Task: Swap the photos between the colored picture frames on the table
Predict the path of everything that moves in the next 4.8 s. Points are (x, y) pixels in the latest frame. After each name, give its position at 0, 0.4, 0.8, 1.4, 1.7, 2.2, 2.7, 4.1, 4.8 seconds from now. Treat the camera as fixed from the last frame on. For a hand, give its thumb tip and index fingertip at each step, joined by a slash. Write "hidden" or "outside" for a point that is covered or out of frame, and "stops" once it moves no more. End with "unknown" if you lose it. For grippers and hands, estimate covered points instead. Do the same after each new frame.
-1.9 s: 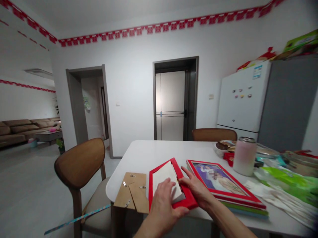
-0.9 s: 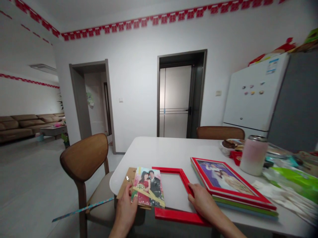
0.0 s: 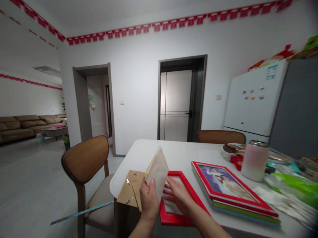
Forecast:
red picture frame: (181, 196) (181, 196) (181, 196) (181, 196) (181, 196) (181, 196) (171, 193) (168, 193) (167, 193)
photo of couple in red dress and dark suit: (157, 175) (182, 189) (174, 190) (172, 192) (172, 193) hidden hidden hidden hidden
brown frame backing board: (132, 189) (132, 189) (132, 189) (137, 189) (136, 187) (168, 192) (170, 192) (167, 193) (164, 192)
left hand: (153, 179)/(153, 171) (175, 215)/(166, 189) (171, 231)/(169, 203) (134, 216)/(138, 191) (125, 204)/(128, 189) (166, 209)/(166, 199) (174, 222)/(168, 207) (169, 226)/(164, 210) (167, 226)/(162, 209)
right hand: (167, 175)/(161, 174) (189, 181)/(181, 177) (182, 182)/(177, 182) (157, 194)/(154, 187) (135, 201)/(136, 187) (182, 203)/(174, 193) (182, 196)/(177, 189) (172, 216)/(170, 219) (170, 215)/(163, 205)

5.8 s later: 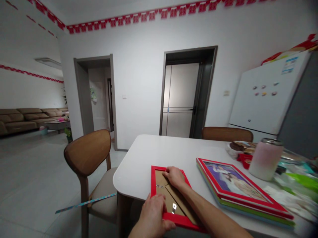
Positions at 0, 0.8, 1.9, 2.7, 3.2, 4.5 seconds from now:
red picture frame: (174, 192) (196, 174) (204, 165) (194, 160) (194, 160) (195, 212)
photo of couple in red dress and dark suit: hidden (198, 175) (202, 163) (188, 156) stops
brown frame backing board: (172, 192) hidden hidden hidden hidden (194, 209)
red picture frame: (236, 182) (236, 182) (201, 179) (172, 156) stops
green picture frame: (252, 214) (252, 214) (205, 187) (186, 173) stops
left hand: (175, 230)/(167, 203) (195, 176)/(186, 167) (186, 183)/(186, 172) (187, 142)/(171, 125) (170, 135)/(179, 149) (210, 237)/(218, 226)
right hand: (165, 172)/(166, 175) (201, 183)/(190, 175) (218, 174)/(211, 173) (195, 144)/(199, 124) (197, 139)/(188, 152) (209, 199)/(195, 190)

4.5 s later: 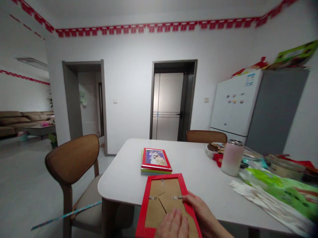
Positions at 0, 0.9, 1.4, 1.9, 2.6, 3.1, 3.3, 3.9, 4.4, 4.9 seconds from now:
red picture frame: (167, 206) (164, 201) (161, 199) (160, 198) (162, 199) (166, 198) (164, 198) (173, 196) (174, 198) (173, 202)
photo of couple in red dress and dark suit: (160, 157) (160, 157) (160, 157) (160, 157) (160, 157) (160, 157) (160, 157) (170, 193) (145, 194) (146, 198)
brown frame backing board: (166, 204) (163, 201) (160, 199) (160, 199) (161, 198) (148, 185) (129, 191) (120, 192) stops
left hand: (180, 228)/(188, 218) outside/(161, 207) outside/(159, 210) (163, 236)/(160, 209) outside/(158, 208) (136, 184)/(134, 176) (120, 188)/(120, 180) (172, 212)/(167, 188) (133, 193)/(131, 182) (143, 220)/(147, 196)
right hand: (181, 195)/(172, 188) (175, 194)/(173, 196) (157, 178)/(157, 180) (149, 189)/(148, 189) (165, 204)/(160, 192) (161, 186)/(159, 178) (177, 193)/(176, 184) (184, 188)/(179, 177) (187, 190)/(183, 189) (185, 193)/(187, 196)

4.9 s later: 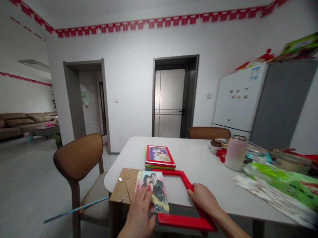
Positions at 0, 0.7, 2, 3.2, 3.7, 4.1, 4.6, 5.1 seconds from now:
red picture frame: (178, 196) (176, 197) (176, 197) (169, 193) (169, 193) (169, 194) (170, 195) (171, 196)
photo of couple in red dress and dark suit: (152, 191) (170, 184) (174, 192) hidden hidden hidden hidden hidden
brown frame backing board: (126, 186) (126, 186) (129, 183) (168, 192) (168, 193) (168, 193) (169, 194) (170, 196)
left hand: (150, 213)/(152, 191) (160, 189)/(157, 178) (119, 195)/(129, 182) (176, 237)/(168, 198) (170, 232)/(165, 205) (171, 227)/(163, 197) (170, 228)/(164, 200) (171, 230)/(165, 207)
right hand: (189, 188)/(191, 191) (181, 179)/(172, 176) (160, 185)/(158, 177) (184, 211)/(176, 194) (181, 190)/(177, 189) (181, 189)/(178, 192) (183, 191)/(180, 195) (184, 192)/(179, 190)

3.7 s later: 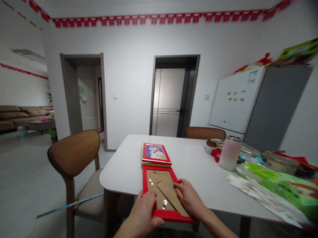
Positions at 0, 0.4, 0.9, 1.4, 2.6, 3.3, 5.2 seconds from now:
red picture frame: (164, 190) (164, 191) (164, 192) (166, 193) (164, 192) (163, 192) (203, 179)
left hand: (164, 227)/(160, 202) (165, 223)/(158, 194) (164, 224)/(159, 197) (164, 226)/(160, 204) (162, 224)/(158, 204) (163, 227)/(158, 198) unknown
right hand: (176, 187)/(172, 186) (175, 187)/(173, 190) (178, 189)/(174, 192) (179, 190)/(174, 187) (152, 184)/(153, 191) (158, 171)/(160, 172) (158, 164)/(156, 158)

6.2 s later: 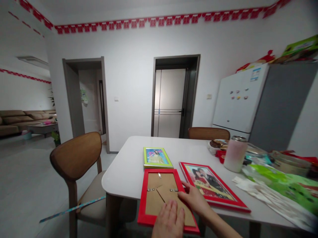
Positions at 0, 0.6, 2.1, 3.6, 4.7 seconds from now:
purple wedding photo: hidden hidden hidden (165, 194) (144, 191)
brown frame backing board: (164, 196) (165, 196) (161, 194) (129, 186) (120, 185)
left hand: (178, 222)/(184, 209) (169, 236)/(163, 203) (166, 232)/(157, 199) (121, 190)/(119, 178) (129, 198)/(126, 186)
right hand: (179, 192)/(174, 182) (177, 189)/(173, 191) (157, 176)/(156, 174) (181, 189)/(179, 178) (184, 190)/(182, 186)

